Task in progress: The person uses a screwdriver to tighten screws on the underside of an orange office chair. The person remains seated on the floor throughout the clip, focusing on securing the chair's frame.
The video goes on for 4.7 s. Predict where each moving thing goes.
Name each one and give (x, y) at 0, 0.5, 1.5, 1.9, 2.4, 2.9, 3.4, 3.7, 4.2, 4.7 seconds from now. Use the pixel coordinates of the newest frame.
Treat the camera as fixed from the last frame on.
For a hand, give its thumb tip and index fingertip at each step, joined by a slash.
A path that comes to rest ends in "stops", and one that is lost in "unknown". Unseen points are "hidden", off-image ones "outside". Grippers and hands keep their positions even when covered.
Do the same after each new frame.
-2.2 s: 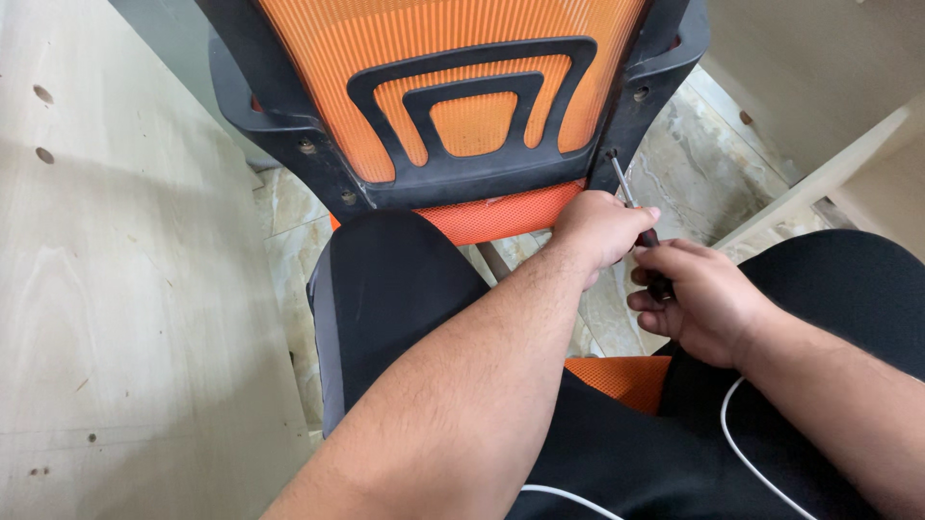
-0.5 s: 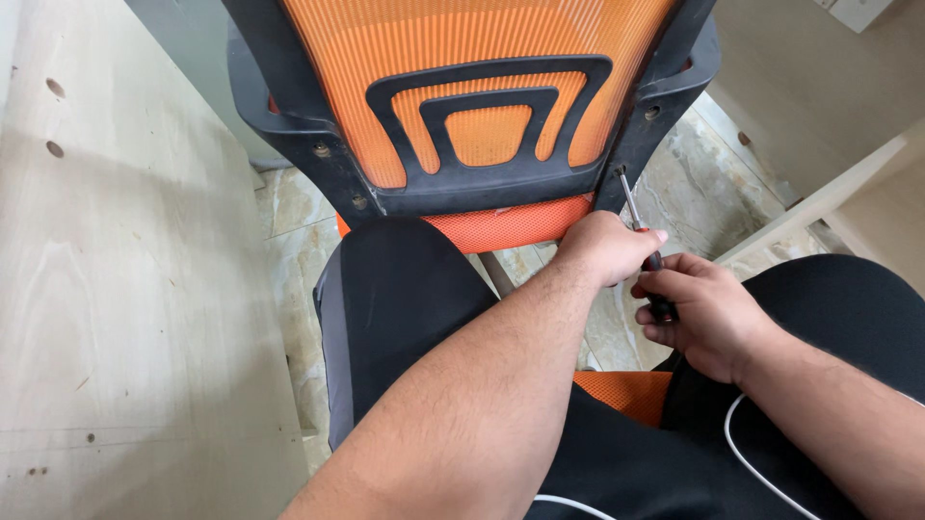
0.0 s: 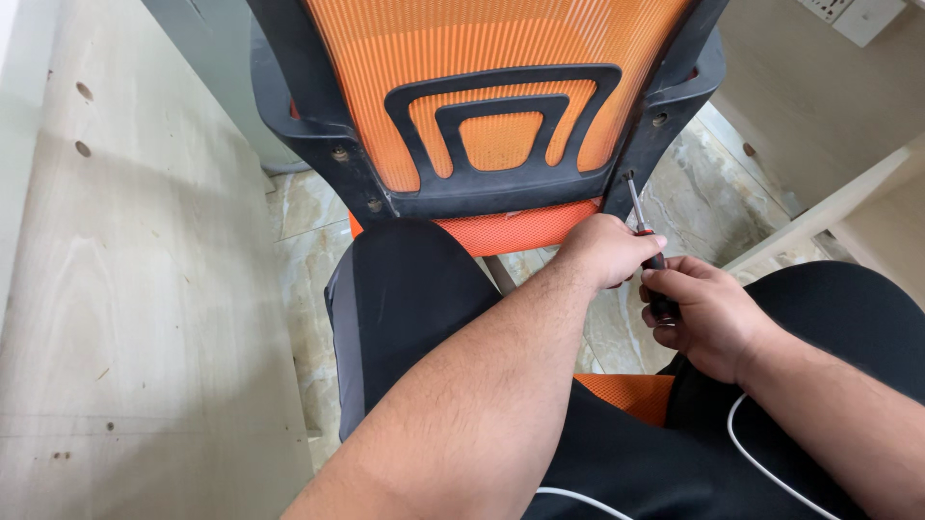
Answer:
right hand: (648, 273)/(645, 275) (645, 271)/(647, 278) (651, 279)/(643, 279) (647, 278)/(644, 276) (648, 281)/(646, 280) (645, 272)/(644, 277) (648, 276)/(648, 276) (665, 270)/(642, 279) (664, 274)/(628, 288) (661, 272)/(631, 284)

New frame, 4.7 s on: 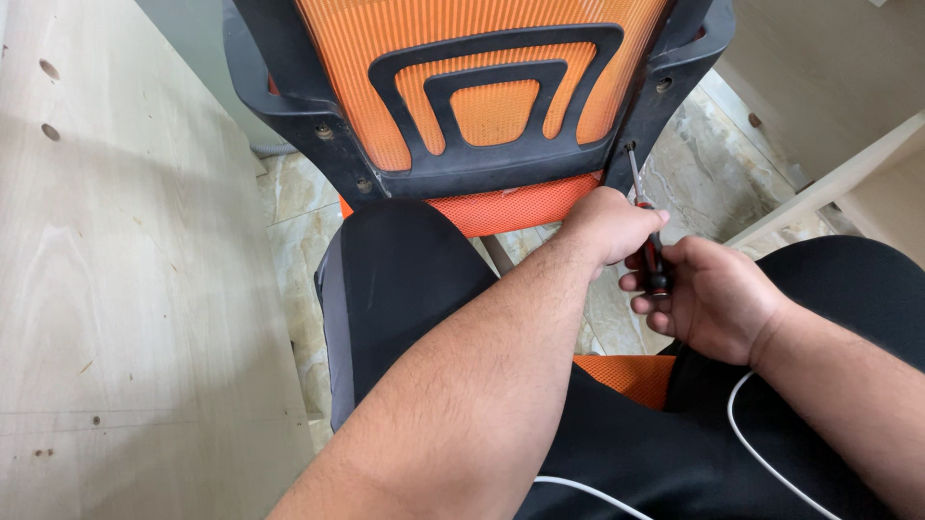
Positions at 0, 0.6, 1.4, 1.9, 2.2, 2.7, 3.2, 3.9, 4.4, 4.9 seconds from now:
red and black screwdriver: (647, 231) (653, 234) (650, 231) (653, 232) (660, 233) (662, 233) (660, 230) (672, 218) (669, 219) (662, 225)
left hand: (669, 215)/(649, 239) (663, 220)/(642, 244) (659, 215)/(649, 233) (662, 214)/(655, 229) (673, 221)/(654, 242) (674, 220)/(657, 244) (673, 207)/(658, 227) (590, 132)/(631, 188) (602, 133)/(638, 187) (673, 212)/(657, 229)
right hand: (667, 253)/(636, 266) (654, 255)/(642, 264) (662, 248)/(627, 265) (662, 247)/(627, 264) (652, 254)/(645, 262) (655, 258)/(647, 262) (663, 246)/(650, 258) (695, 226)/(659, 241) (692, 224)/(641, 236) (660, 240)/(657, 247)

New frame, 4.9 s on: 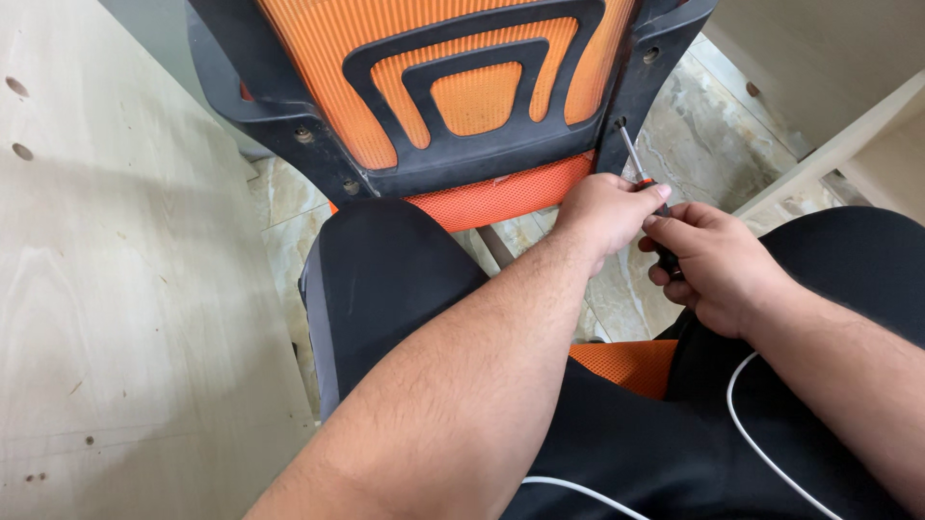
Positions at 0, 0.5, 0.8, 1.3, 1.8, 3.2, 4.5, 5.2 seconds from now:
red and black screwdriver: (655, 205) (653, 206) (652, 206) (647, 204) (653, 207) (670, 202) (687, 171) (668, 172)
left hand: (665, 192)/(650, 210) (668, 188)/(650, 214) (663, 189)/(645, 218) (662, 190)/(649, 217) (661, 186)/(646, 211) (630, 191)/(604, 173) (634, 182)/(624, 184) (675, 148)/(673, 192)
right hand: (652, 221)/(650, 229) (647, 221)/(652, 225) (656, 230)/(648, 236) (649, 229)/(649, 235) (668, 222)/(652, 230) (671, 223)/(667, 220) (715, 186)/(688, 184) (687, 194)/(647, 212)

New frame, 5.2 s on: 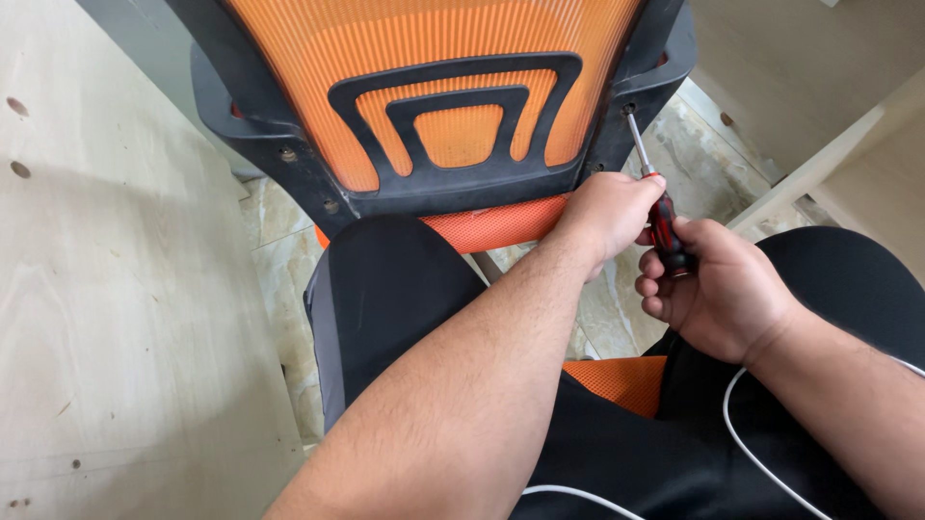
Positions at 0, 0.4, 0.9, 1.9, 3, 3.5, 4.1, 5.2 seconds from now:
left hand: (664, 178)/(662, 218) (670, 184)/(663, 211) (671, 185)/(663, 213) (670, 175)/(679, 198) (676, 180)/(672, 197) (667, 183)/(671, 206) (676, 187)/(666, 214) (661, 178)/(664, 199)
right hand: (676, 222)/(638, 237) (674, 224)/(655, 239) (646, 243)/(669, 242) (677, 221)/(650, 247) (679, 224)/(652, 236) (663, 229)/(652, 255) (677, 222)/(645, 241) (679, 218)/(653, 229)

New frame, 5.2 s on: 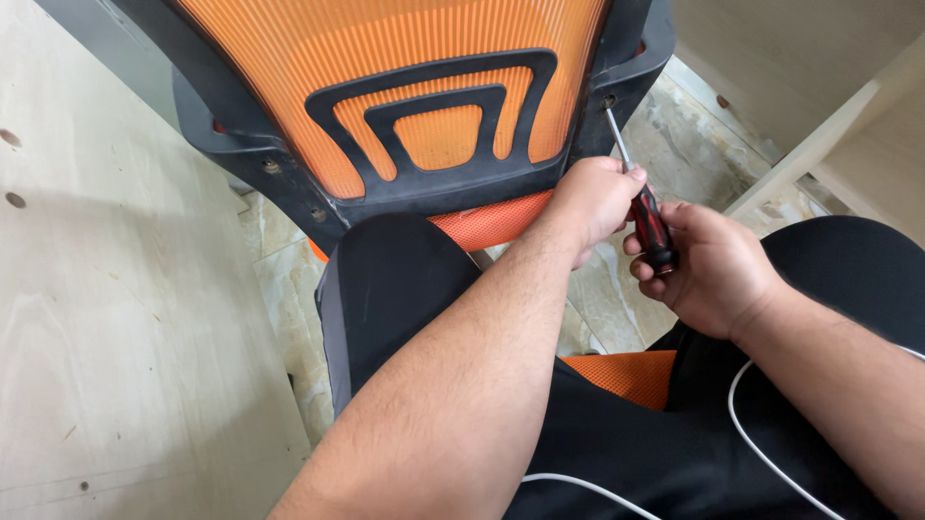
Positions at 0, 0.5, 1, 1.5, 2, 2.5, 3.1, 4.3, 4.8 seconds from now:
left hand: (646, 169)/(651, 190) (646, 165)/(648, 177) (643, 171)/(633, 184) (642, 170)/(637, 183) (640, 169)/(637, 205) (641, 173)/(638, 199) (655, 178)/(647, 197) (637, 161)/(644, 187) (645, 167)/(639, 197)
right hand: (666, 208)/(641, 221) (655, 223)/(627, 239) (657, 225)/(622, 245) (663, 222)/(627, 241) (635, 224)/(638, 241) (652, 224)/(629, 238) (642, 229)/(643, 238) (674, 213)/(633, 235) (665, 221)/(640, 248)

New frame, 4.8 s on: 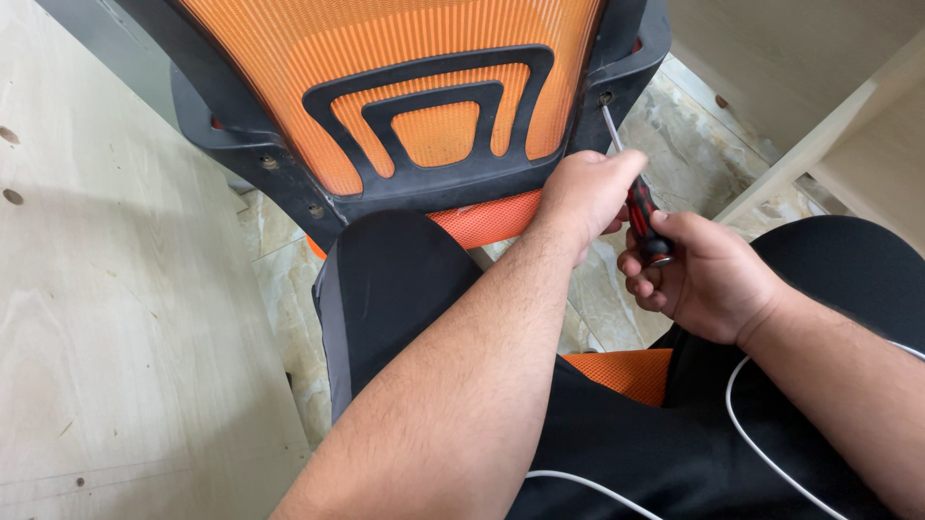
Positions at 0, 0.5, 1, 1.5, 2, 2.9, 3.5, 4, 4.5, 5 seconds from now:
left hand: (640, 162)/(634, 192) (638, 164)/(639, 187) (640, 162)/(643, 176) (640, 155)/(638, 177) (639, 155)/(639, 175) (650, 151)/(638, 174) (653, 149)/(634, 169) (652, 151)/(632, 170) (646, 149)/(631, 169) (632, 156)/(624, 150)
right hand: (660, 216)/(636, 243) (665, 215)/(639, 224) (676, 219)/(654, 215) (685, 213)/(646, 242) (679, 215)/(638, 235) (688, 213)/(645, 224) (680, 202)/(654, 225) (678, 196)/(644, 216) (676, 196)/(651, 228) (676, 207)/(638, 230)

